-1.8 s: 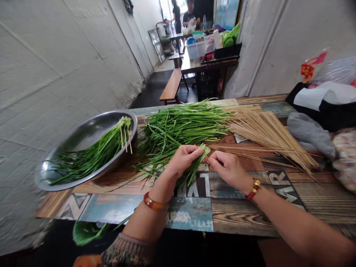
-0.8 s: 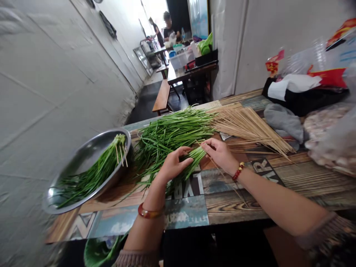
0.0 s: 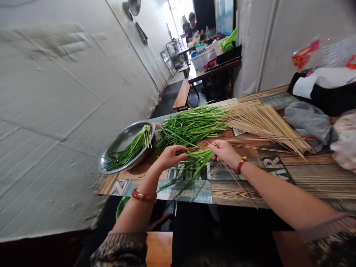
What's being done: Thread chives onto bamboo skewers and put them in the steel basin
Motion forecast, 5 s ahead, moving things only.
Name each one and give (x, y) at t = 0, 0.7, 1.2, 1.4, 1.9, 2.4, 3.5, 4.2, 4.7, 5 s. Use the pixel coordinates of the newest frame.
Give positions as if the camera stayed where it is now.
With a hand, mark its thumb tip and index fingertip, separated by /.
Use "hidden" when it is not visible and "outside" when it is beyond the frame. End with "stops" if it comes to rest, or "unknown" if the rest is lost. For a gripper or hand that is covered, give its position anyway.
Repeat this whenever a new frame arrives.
bunch of green chives: (195, 161) (196, 145) (197, 144) (196, 143) (195, 143) (196, 145) (198, 157) stops
bamboo skewer: (235, 177) (242, 171) (244, 169) (245, 170) (245, 170) (246, 170) (229, 175) (226, 168) stops
left hand: (187, 154)/(188, 151) (171, 157)/(171, 158) (185, 167)/(185, 169) (183, 156)/(187, 155) (185, 150)/(186, 150) (184, 140)/(183, 138) (198, 143)/(199, 145) (199, 144)/(202, 145) (201, 142)/(204, 142) (202, 144)/(204, 145)
right hand: (206, 147)/(209, 149) (219, 132)/(219, 136) (220, 131)/(221, 135) (220, 131)/(221, 134) (219, 131)/(220, 135) (217, 132)/(216, 136) (205, 143)/(205, 147) (205, 143)/(202, 144) stops

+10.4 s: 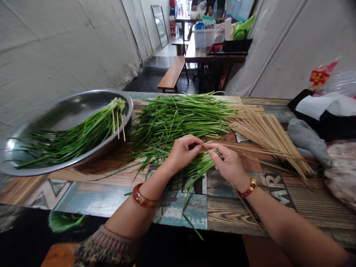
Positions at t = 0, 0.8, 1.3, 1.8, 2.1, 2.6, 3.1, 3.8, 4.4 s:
left hand: (202, 145)/(204, 147) (202, 146)/(203, 148) (202, 147)/(204, 149) (199, 146)/(202, 149) (203, 148)/(204, 152) (201, 146)/(207, 149) (192, 147)/(194, 146) (199, 144)/(202, 144) (202, 146)/(204, 147)

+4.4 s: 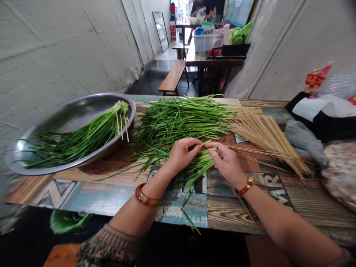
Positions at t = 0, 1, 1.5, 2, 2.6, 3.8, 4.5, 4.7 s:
left hand: (202, 146)/(204, 148) (202, 147)/(205, 148) (202, 147)/(205, 148) (203, 148)/(205, 150) (203, 148)/(205, 150) (190, 139)/(195, 139) (190, 141)/(193, 143) (187, 138)/(190, 139)

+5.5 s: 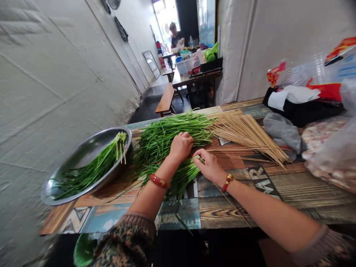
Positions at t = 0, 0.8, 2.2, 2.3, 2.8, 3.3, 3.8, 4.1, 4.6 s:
left hand: (193, 143)/(193, 144) (191, 153)/(192, 153) (190, 154)/(191, 156) (190, 154)/(191, 156) (190, 154)/(191, 156) (190, 154)/(193, 156) (191, 156)/(194, 159) (190, 154)/(193, 156) (181, 150)/(185, 150)
right hand: (195, 159)/(194, 158) (196, 156)/(193, 154) (196, 158)/(193, 155) (196, 158)/(193, 155) (195, 158)/(192, 155) (196, 158)/(193, 155) (195, 157)/(194, 151) (195, 157)/(196, 153) (194, 161)/(195, 158)

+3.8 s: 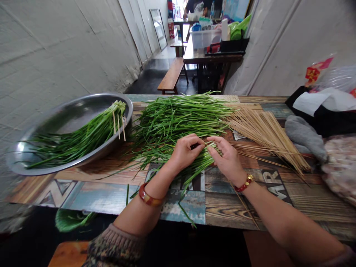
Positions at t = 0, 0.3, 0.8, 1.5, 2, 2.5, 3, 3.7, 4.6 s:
left hand: (204, 145)/(206, 149) (202, 142)/(205, 145) (191, 136)/(195, 136) (194, 141)/(196, 138) (195, 138)/(194, 140) (198, 140)/(201, 139) (202, 142)/(204, 143) stops
right hand: (209, 147)/(207, 139) (209, 147)/(208, 142) (205, 150)/(206, 148) (206, 147)/(204, 146) (207, 146)/(204, 145) (209, 147)/(204, 144) (208, 148)/(205, 144) (208, 148)/(204, 145) (210, 146)/(208, 141)

